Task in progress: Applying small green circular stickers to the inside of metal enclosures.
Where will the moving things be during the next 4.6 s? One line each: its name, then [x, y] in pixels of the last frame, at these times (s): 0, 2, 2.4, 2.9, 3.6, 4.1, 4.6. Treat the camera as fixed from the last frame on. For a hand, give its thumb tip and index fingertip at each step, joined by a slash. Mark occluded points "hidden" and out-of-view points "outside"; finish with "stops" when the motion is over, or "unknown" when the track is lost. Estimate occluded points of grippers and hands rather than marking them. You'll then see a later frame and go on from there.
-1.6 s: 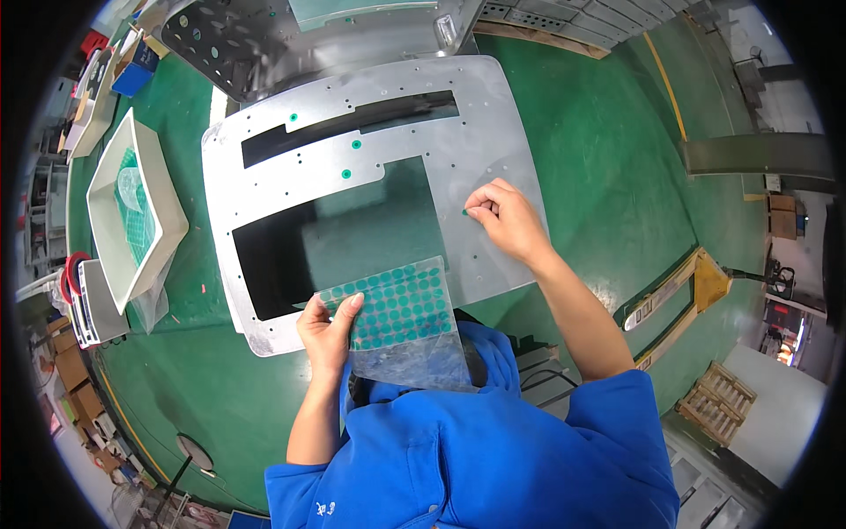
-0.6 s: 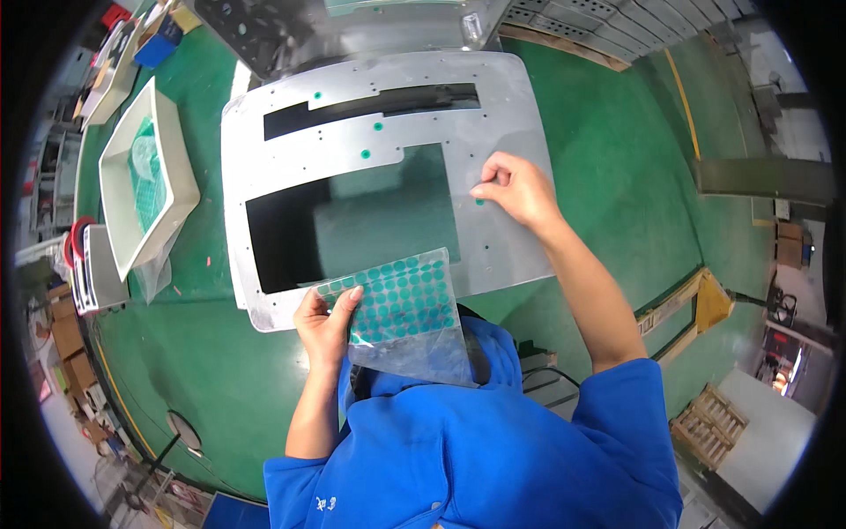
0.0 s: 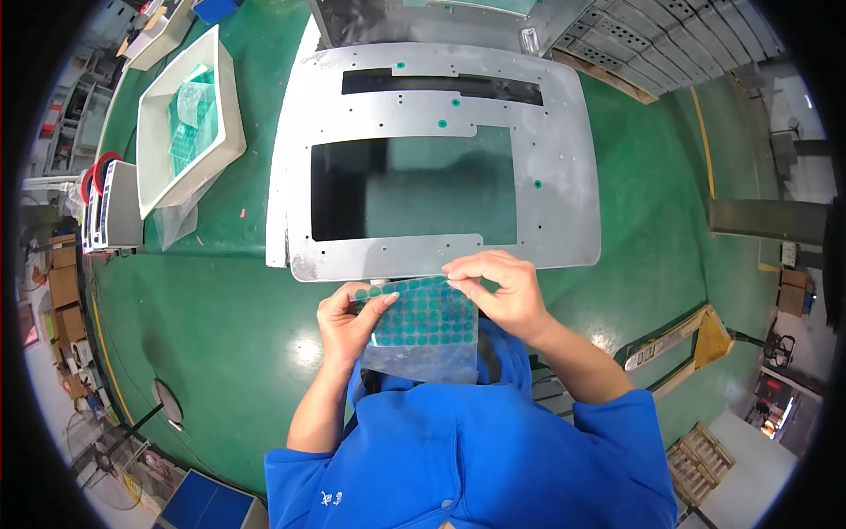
clear sheet of green dot stickers: [422, 324] [352, 331] [324, 316] [308, 310] [308, 312] [321, 322] [358, 286]
small green round sticker: [446, 278] [443, 247] [443, 247] hidden hidden hidden hidden
small green round sticker: hidden [348, 285] [309, 268] [319, 189] [313, 190] [314, 192] [319, 187]
left hand: [390, 296]/[379, 293] [324, 306]/[321, 300] [296, 291]/[294, 283] [274, 287]/[272, 285] [274, 287]/[274, 284] [286, 294]/[286, 288] [334, 295]/[331, 284]
right hand: [460, 281]/[458, 275] [364, 286]/[362, 282] [328, 267]/[324, 264] [330, 187]/[332, 184] [326, 188]/[326, 173] [318, 186]/[332, 175] [410, 251]/[443, 236]

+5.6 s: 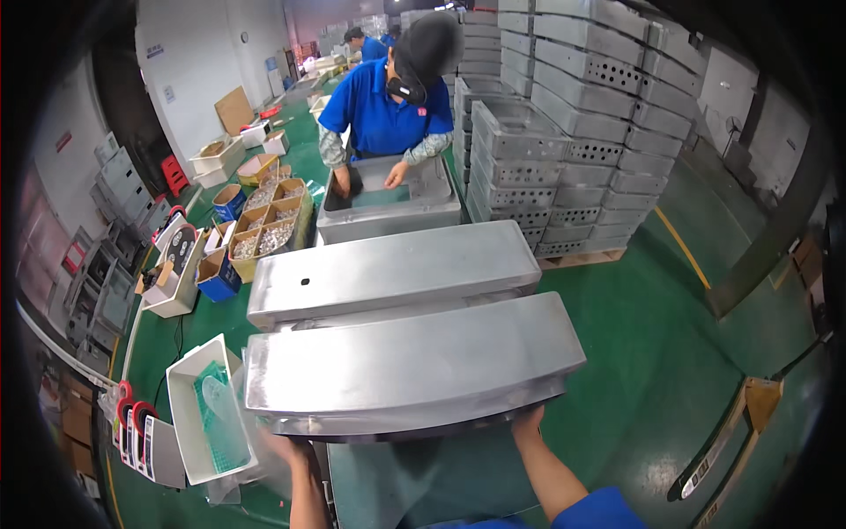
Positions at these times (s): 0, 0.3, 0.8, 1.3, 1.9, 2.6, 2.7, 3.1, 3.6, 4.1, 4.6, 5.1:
clear sheet of green dot stickers: [254, 430] [258, 409] [256, 327] [431, 488] outside outside outside hidden hidden hidden hidden hidden
gray metal enclosure with cutouts: [412, 366] [411, 343] [421, 305] [448, 336] stops
gray metal enclosure with side hole: [394, 271] [392, 254] [404, 216] hidden hidden hidden hidden hidden hidden hidden hidden [388, 225]
left hand: [274, 414]/[272, 405] [280, 395]/[276, 388] [269, 351]/[265, 344] [406, 490]/[401, 480] outside outside outside unknown
right hand: [544, 389]/[534, 377] [542, 368]/[529, 357] [526, 341]/[519, 333] outside unknown

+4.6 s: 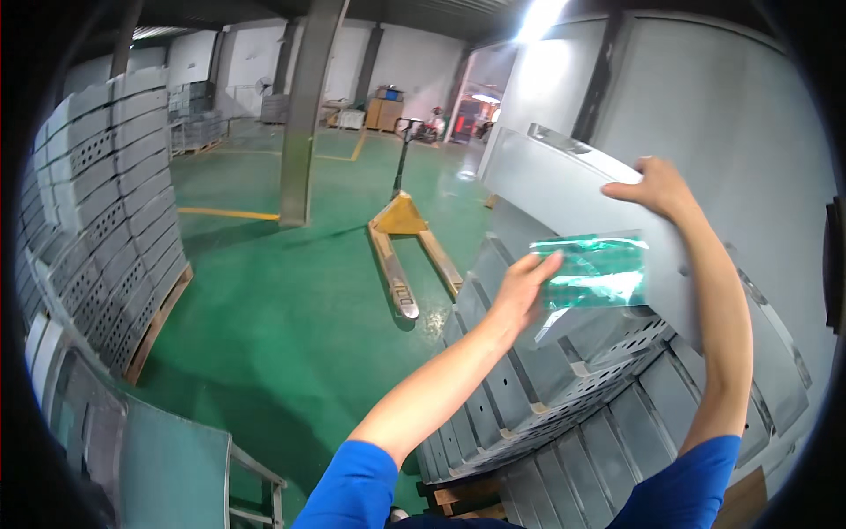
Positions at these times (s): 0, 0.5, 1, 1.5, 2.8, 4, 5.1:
clear sheet of green dot stickers: [591, 278] [541, 384] [258, 492] outside [176, 510] [189, 522] [186, 520]
gray metal enclosure with cutouts: [608, 218] [403, 259] [176, 472] [178, 500] [180, 509] stops
left hand: [554, 259]/[558, 261] [467, 367]/[468, 349] [246, 524]/[238, 518] outside [167, 526]/[169, 528] outside outside
right hand: [612, 194]/[639, 181] [551, 261]/[578, 144] [194, 503]/[165, 466] outside/[206, 522] [153, 495]/[153, 496] [150, 487]/[149, 486] [149, 488]/[149, 488]

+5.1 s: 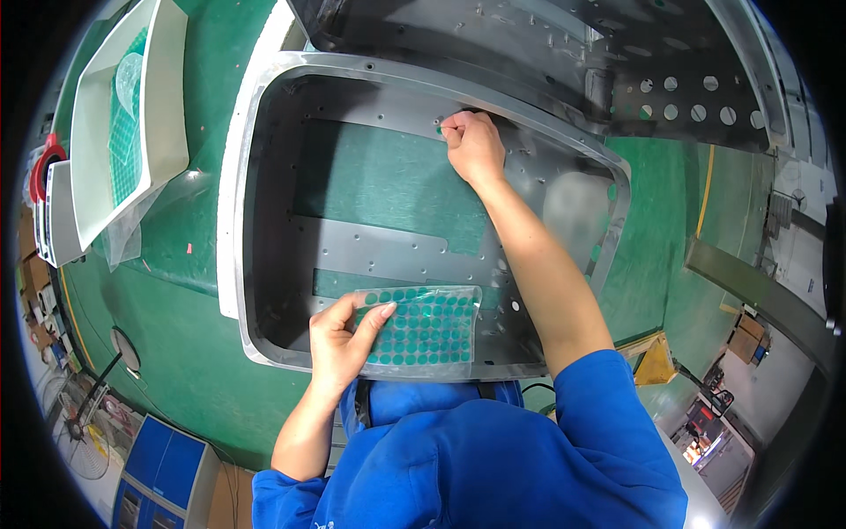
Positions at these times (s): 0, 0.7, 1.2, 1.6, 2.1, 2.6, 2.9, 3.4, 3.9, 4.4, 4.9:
clear sheet of green dot stickers: [419, 329] [410, 316] [442, 334] [437, 324] [414, 325] [418, 321] [420, 321] [421, 321] [423, 322] [424, 323] [412, 442]
small green round sticker: hidden hidden [451, 286] [491, 222] [507, 205] [505, 206] [504, 205] [505, 205] [505, 204] [512, 201] [508, 215]
left hand: [388, 309]/[381, 304] [365, 295]/[362, 290] [412, 297]/[406, 293] [407, 289]/[399, 290] [374, 290]/[367, 294] [376, 290]/[370, 288] [378, 290]/[372, 288] [382, 289]/[375, 288] [384, 290]/[377, 289] [374, 296]/[368, 291] [353, 415]/[345, 409]
right hand: [448, 132]/[447, 130] [452, 198]/[447, 173] [460, 294]/[461, 280] [498, 228]/[497, 226] [512, 208]/[513, 206] [509, 208]/[508, 207] [510, 208]/[509, 207] [511, 207]/[512, 206] [510, 207]/[512, 206] [505, 232]/[508, 209] [409, 413]/[396, 402]

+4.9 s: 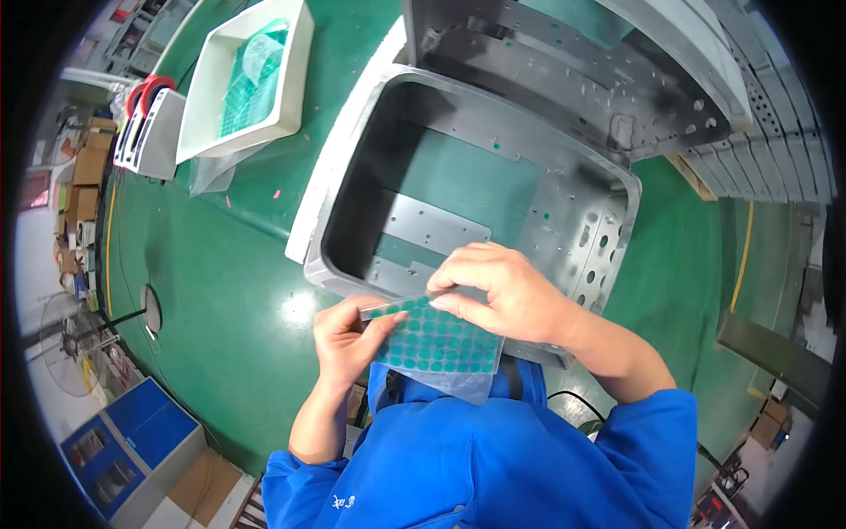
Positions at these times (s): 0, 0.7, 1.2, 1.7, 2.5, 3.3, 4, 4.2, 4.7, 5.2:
clear sheet of green dot stickers: [439, 344] [409, 359] [435, 343] [435, 341] [436, 340] [433, 349] [438, 351] stops
small green round sticker: [427, 299] [401, 313] [471, 228] stops
small green round sticker: hidden hidden hidden hidden hidden [417, 306] [472, 253] stops
left hand: [394, 311]/[389, 304] [386, 320]/[386, 317] [406, 309]/[403, 308] [404, 310]/[399, 308] [404, 309]/[402, 307] [411, 319]/[410, 313] [409, 320]/[403, 319] [410, 318]/[405, 316] stops
right hand: [446, 302]/[438, 287] [416, 321]/[415, 314] [478, 232]/[478, 229] [477, 232]/[477, 230] [476, 228]/[479, 219] [435, 313]/[432, 305] [481, 255]/[481, 253] stops

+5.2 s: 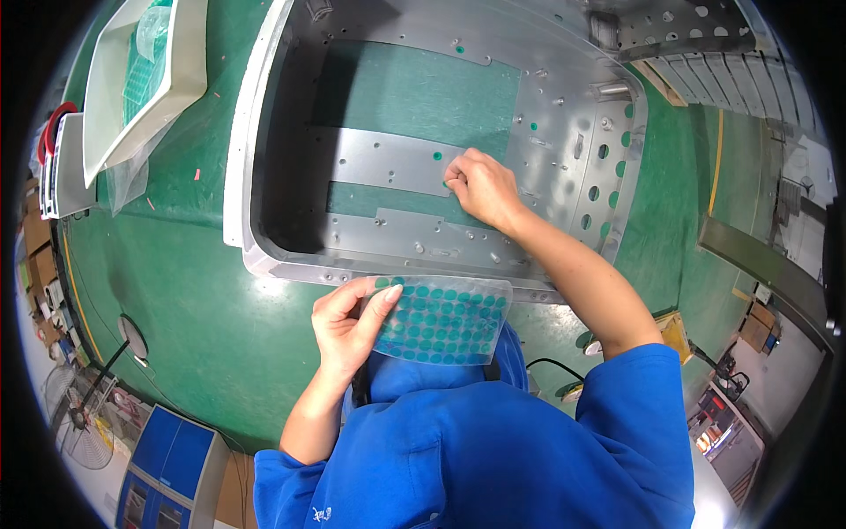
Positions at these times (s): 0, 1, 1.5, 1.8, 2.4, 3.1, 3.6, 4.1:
clear sheet of green dot stickers: [440, 321] [425, 343] [421, 344] [395, 356] [404, 351] [404, 348] [404, 348] [380, 342]
small green round sticker: hidden [389, 301] [385, 285] [388, 222] [384, 221] [382, 220] [382, 220] hidden
left hand: [394, 291]/[390, 286] [379, 311]/[379, 303] [371, 311]/[368, 306] [338, 330]/[336, 329] [349, 326]/[347, 322] [350, 322]/[348, 317] [349, 323]/[346, 320] [325, 318]/[320, 315]
right hand: [455, 182]/[456, 179] [409, 303]/[402, 293] [404, 277]/[403, 273] [397, 220]/[398, 216] [395, 217]/[396, 216] [394, 220]/[393, 215] [391, 218]/[392, 200] [350, 309]/[336, 285]

